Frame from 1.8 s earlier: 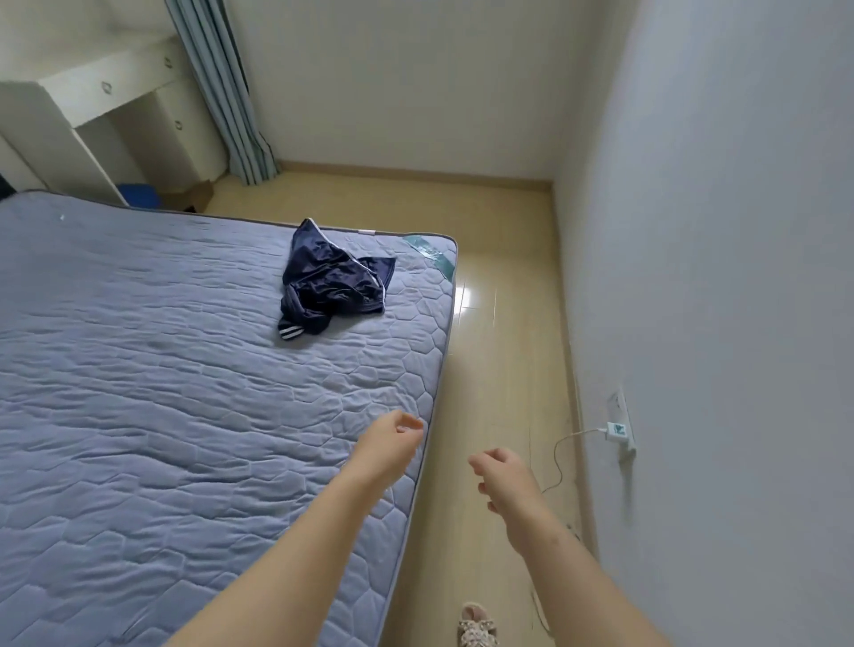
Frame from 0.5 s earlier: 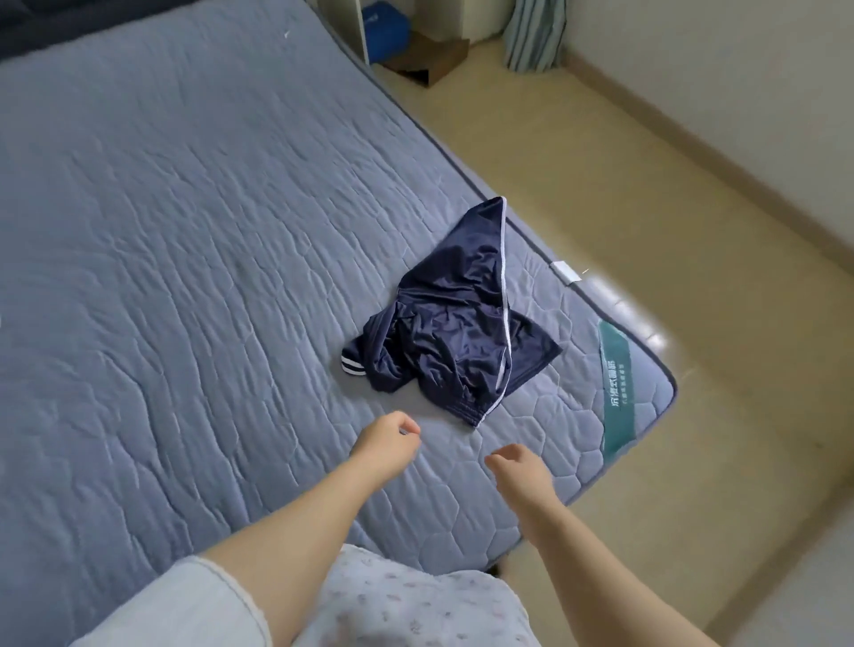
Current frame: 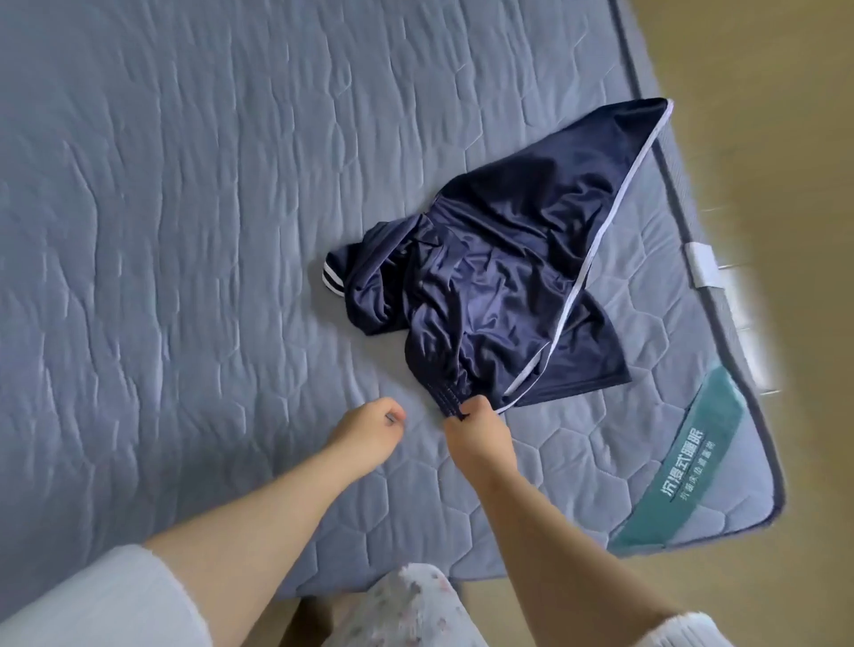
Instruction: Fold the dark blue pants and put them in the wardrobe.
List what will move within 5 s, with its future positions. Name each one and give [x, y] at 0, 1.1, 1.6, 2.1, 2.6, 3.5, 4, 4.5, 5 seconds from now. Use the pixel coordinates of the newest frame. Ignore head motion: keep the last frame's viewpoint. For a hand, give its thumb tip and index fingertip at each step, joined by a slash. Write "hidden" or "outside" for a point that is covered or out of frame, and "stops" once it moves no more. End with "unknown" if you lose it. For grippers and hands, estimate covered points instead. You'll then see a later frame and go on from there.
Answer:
dark blue pants with white stripes: [494, 273] [496, 276] [356, 305] outside hidden hidden hidden hidden hidden
left hand: [394, 418]/[406, 419] [322, 414]/[336, 373] outside unknown
right hand: [458, 422]/[456, 415] [391, 403]/[390, 385] outside unknown

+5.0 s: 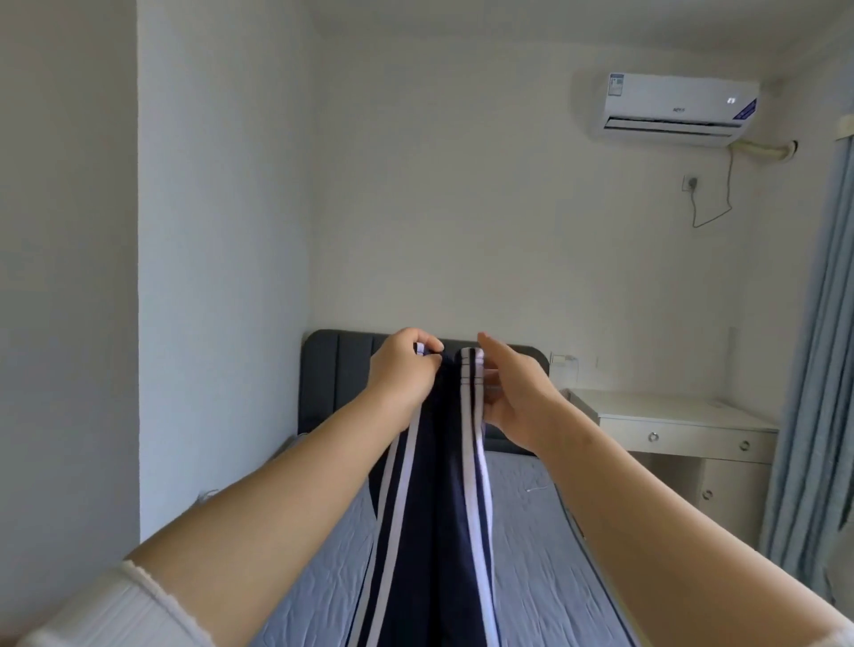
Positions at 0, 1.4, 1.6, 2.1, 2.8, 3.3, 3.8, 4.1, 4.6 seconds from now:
dark blue pants with white stripes: [430, 514] [419, 509] [414, 514] [418, 516] [418, 548] [411, 493] [426, 454] [425, 614] outside
left hand: [434, 346]/[442, 344] [395, 338]/[402, 335] [398, 344]/[403, 344] [392, 372]/[390, 333] [372, 439]/[379, 443] [388, 345]/[392, 339] [386, 349]/[387, 346] [376, 537]/[380, 529] outside
right hand: [472, 338]/[457, 364] [435, 359]/[442, 336] [441, 364]/[452, 360] [446, 389]/[437, 382] [470, 422]/[454, 443] [478, 352]/[471, 354] [483, 357]/[479, 362] [486, 537]/[483, 547] outside

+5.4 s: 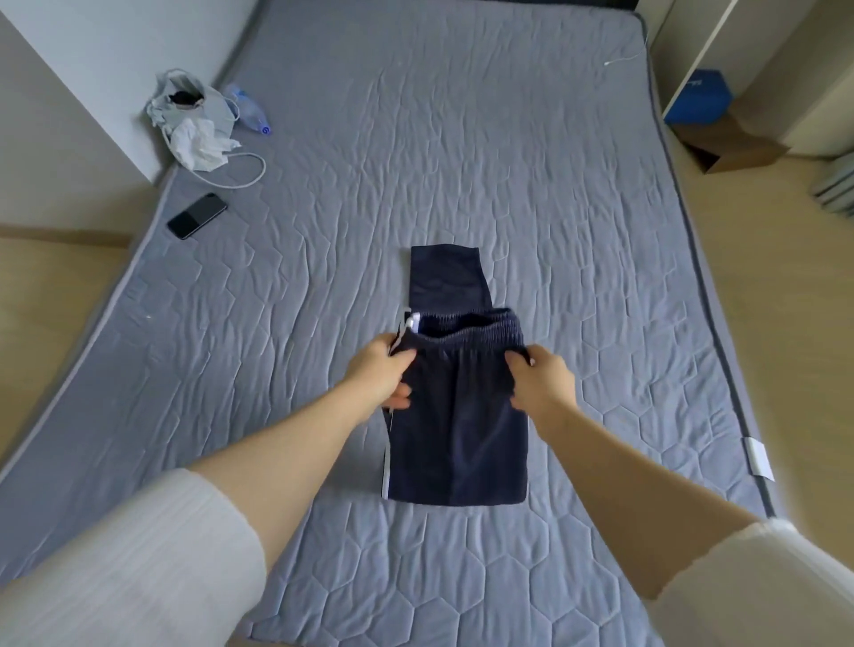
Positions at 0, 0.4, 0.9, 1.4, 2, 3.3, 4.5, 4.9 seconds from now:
dark blue pants with white stripes: [456, 400] [462, 327] [463, 334] [457, 374] [460, 430] [455, 452] [457, 454] [454, 445]
left hand: [409, 345]/[403, 333] [436, 315]/[425, 275] [418, 429]/[427, 394] [408, 492]/[414, 494] [410, 518]/[387, 495] [395, 583]/[425, 538] [422, 400]/[423, 379] [422, 459]/[382, 435]
right hand: [510, 349]/[507, 362] [485, 309]/[504, 285] [475, 438]/[467, 399] [490, 485]/[468, 465] [496, 526]/[519, 506] [470, 609]/[459, 542] [518, 413]/[519, 382] [491, 451]/[515, 440]

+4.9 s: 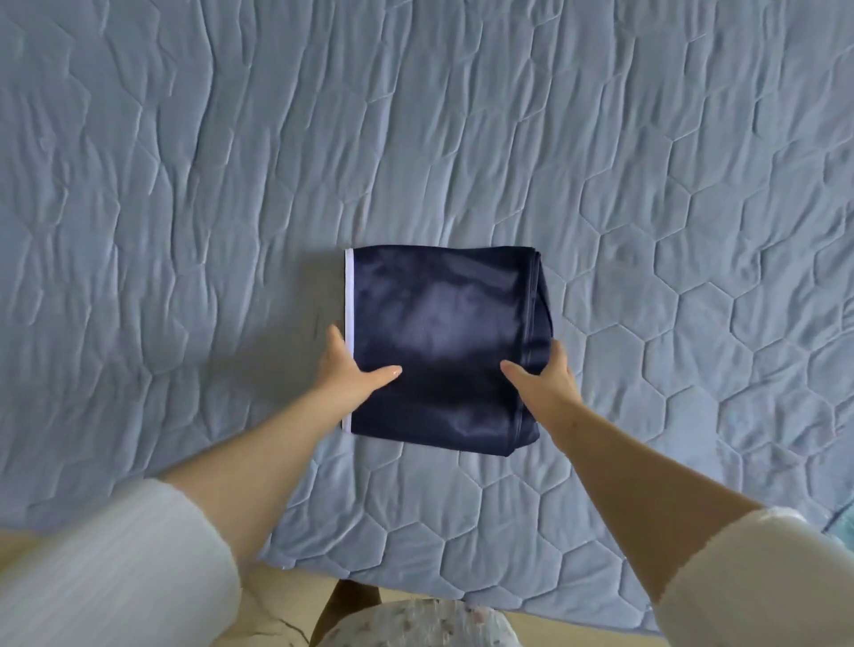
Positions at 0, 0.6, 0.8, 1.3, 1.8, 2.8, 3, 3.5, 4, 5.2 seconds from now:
dark blue pants with white stripes: [447, 347] [451, 342] [446, 348] [446, 348] [428, 400] hidden hidden hidden hidden hidden
left hand: [398, 367]/[340, 329] [413, 358]/[411, 308] [413, 399]/[410, 349] [384, 348]/[352, 337] [387, 364]/[396, 386] unknown
right hand: [502, 359]/[540, 340] [480, 374]/[495, 317] [454, 383]/[469, 333] [499, 339]/[534, 342] [476, 386]/[471, 404] unknown

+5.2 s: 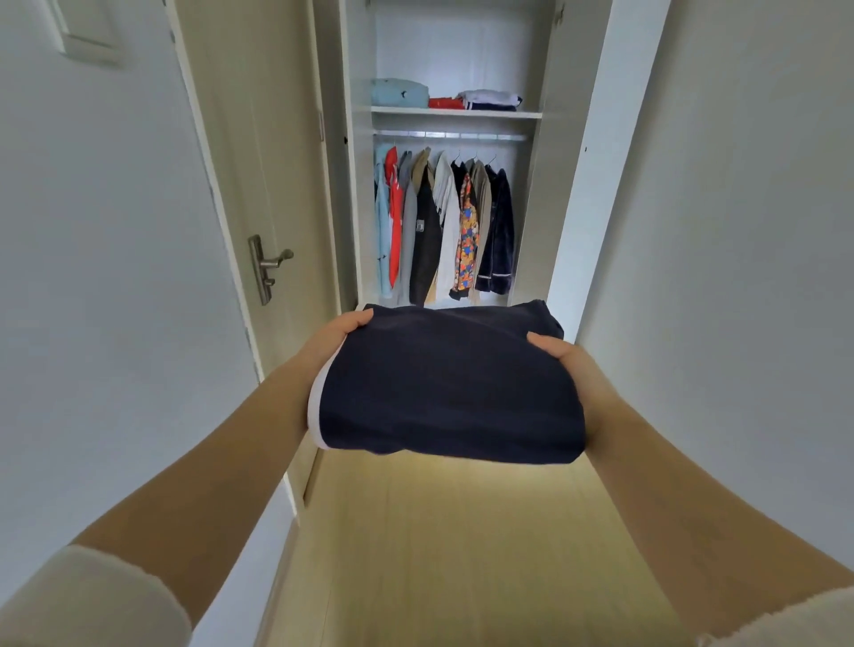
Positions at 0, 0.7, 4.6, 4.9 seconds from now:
dark blue pants with white stripes: [448, 383] [403, 219] [490, 83] [492, 83]
left hand: [374, 315]/[387, 327] [368, 171]/[376, 182] [475, 66]/[479, 66] [480, 85]/[487, 77]
right hand: [519, 340]/[506, 347] [437, 195]/[427, 196] [517, 67]/[513, 65] [501, 90]/[498, 80]

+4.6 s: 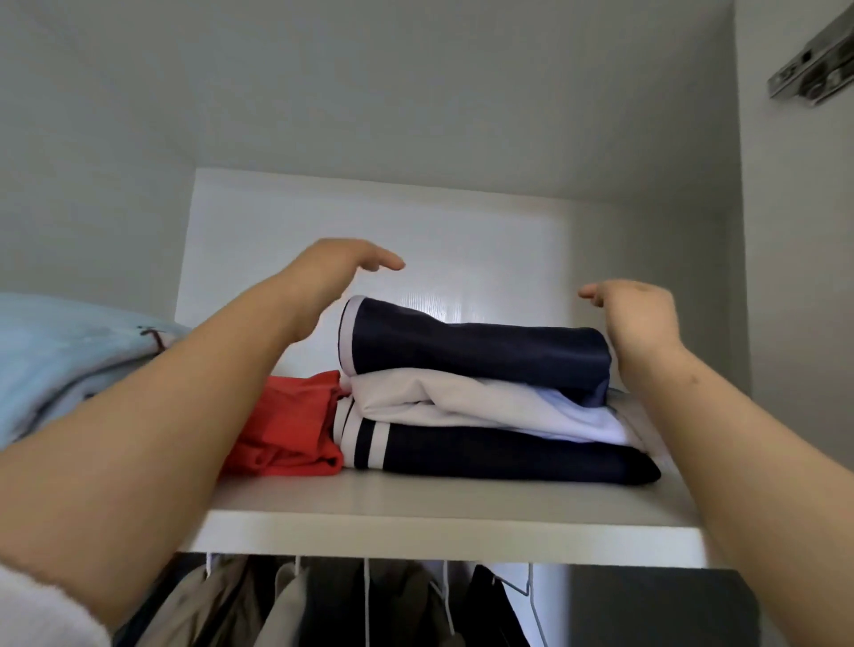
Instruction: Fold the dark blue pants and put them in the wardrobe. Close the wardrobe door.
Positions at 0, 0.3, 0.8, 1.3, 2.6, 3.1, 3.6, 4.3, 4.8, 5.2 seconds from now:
left hand: [390, 277]/[412, 277] [415, 360]/[453, 320] [391, 359]/[426, 352] [402, 371]/[416, 335] unknown
right hand: [591, 291]/[570, 283] [536, 383]/[513, 339] [567, 383]/[523, 384] [542, 394]/[509, 363] unknown

